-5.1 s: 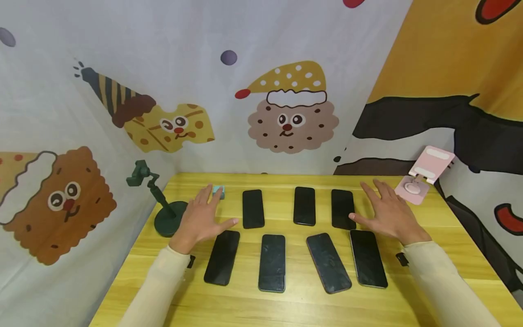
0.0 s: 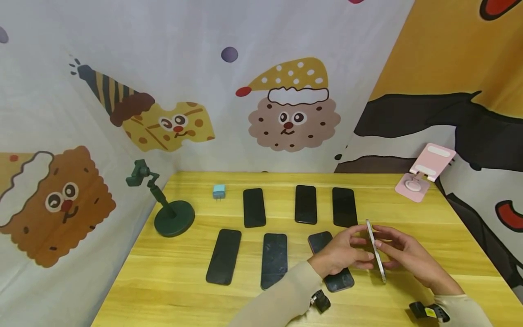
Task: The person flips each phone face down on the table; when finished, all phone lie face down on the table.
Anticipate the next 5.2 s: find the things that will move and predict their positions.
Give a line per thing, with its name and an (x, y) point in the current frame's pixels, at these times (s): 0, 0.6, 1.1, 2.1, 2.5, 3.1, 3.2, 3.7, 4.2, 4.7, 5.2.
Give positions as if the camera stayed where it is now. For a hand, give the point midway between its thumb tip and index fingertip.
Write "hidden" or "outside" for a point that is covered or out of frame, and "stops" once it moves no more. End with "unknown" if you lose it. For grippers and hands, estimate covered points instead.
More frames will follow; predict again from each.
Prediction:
left hand: (374, 242) (377, 245) (370, 243) (367, 239) (367, 239) (369, 246) (369, 247) (370, 249) (369, 247) (357, 242) (332, 244)
right hand: (376, 235) (382, 236) (387, 237) (388, 232) (387, 236) (388, 243) (388, 244) (387, 247) (386, 244) (370, 236) (349, 234)

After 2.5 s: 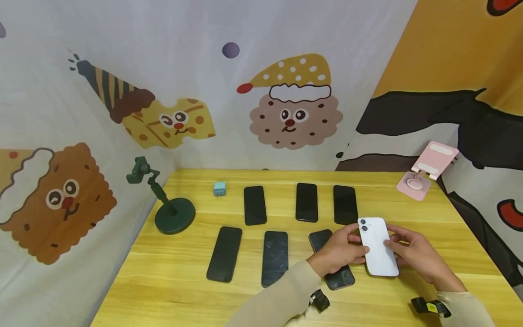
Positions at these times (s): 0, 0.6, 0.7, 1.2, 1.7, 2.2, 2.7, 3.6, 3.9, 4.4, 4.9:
white smartphone: (378, 246) (380, 253) stops
pink smartphone: (337, 274) (337, 274) (337, 274) (337, 274) (337, 274) (337, 274) (337, 274) (331, 260) (330, 260) (326, 257) (325, 254)
left hand: (368, 238) (370, 244) (370, 245) (371, 247) (370, 245) (358, 241) (333, 243) (316, 246) (315, 244) (319, 243) (322, 240)
right hand: (388, 234) (389, 241) (389, 242) (388, 245) (387, 243) (371, 234) (350, 232) (339, 241) (339, 241) (333, 243) (329, 242)

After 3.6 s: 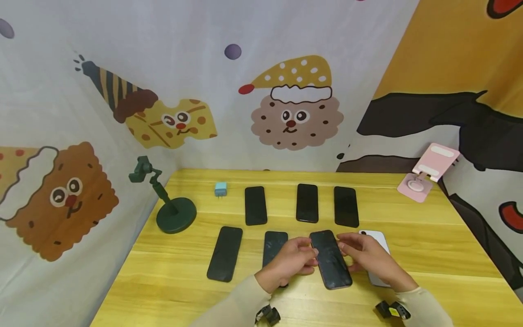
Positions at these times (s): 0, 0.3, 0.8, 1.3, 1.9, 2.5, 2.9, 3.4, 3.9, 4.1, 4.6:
pink smartphone: (331, 260) (329, 259) (326, 256) (325, 253) (329, 253) (332, 251) (331, 250) (327, 250) (327, 255) stops
left hand: (316, 247) (315, 244) (319, 244) (322, 240) (330, 244) (323, 244) (321, 242) (319, 241) (319, 244) stops

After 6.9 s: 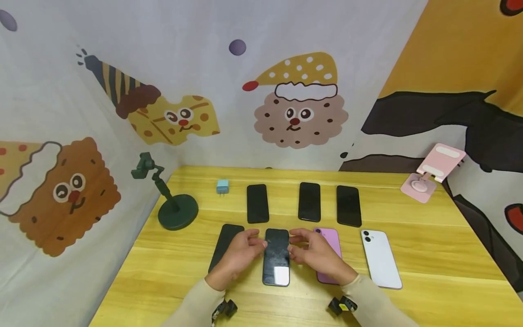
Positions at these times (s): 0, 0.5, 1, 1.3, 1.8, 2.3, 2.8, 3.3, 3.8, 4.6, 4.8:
teal smartphone: (276, 257) (277, 255) (279, 256) (281, 256) (289, 259) (290, 258) (286, 250) (285, 253) (285, 255) stops
left hand: (264, 238) (266, 238) (274, 238) (280, 237) (288, 241) (282, 241) (279, 239) (278, 240) stops

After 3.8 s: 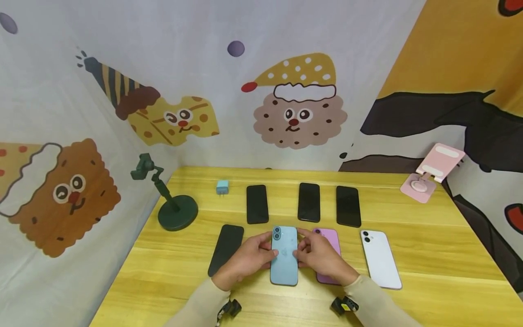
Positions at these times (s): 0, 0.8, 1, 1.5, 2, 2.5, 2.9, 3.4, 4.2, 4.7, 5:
black smartphone: (226, 248) (226, 248) (226, 248) (226, 248) (226, 248) (226, 248) (226, 250) (226, 250) (233, 248) (242, 249) (243, 250)
left hand: (278, 242) (276, 242) (275, 242) (263, 241) (232, 232) (216, 234) (219, 234) (222, 236) (234, 232) (241, 237) (242, 238)
right hand: (296, 242) (295, 243) (295, 241) (279, 239) (257, 235) (246, 235) (243, 238) (242, 239) (241, 233) (244, 232) (246, 234)

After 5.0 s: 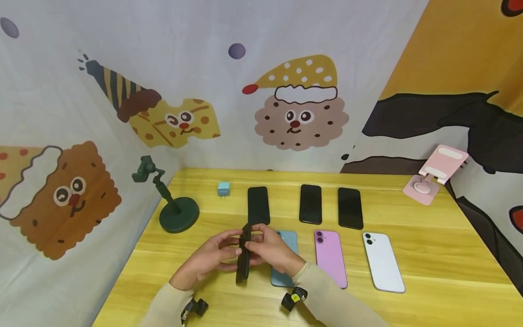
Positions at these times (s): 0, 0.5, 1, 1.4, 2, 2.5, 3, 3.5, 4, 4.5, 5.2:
left hand: (243, 241) (239, 236) (234, 238) (233, 241) (232, 245) (231, 241) (242, 223) (246, 207) (249, 201) (250, 199) (253, 198)
right hand: (247, 237) (251, 236) (251, 234) (253, 239) (249, 241) (250, 238) (255, 217) (265, 198) stops

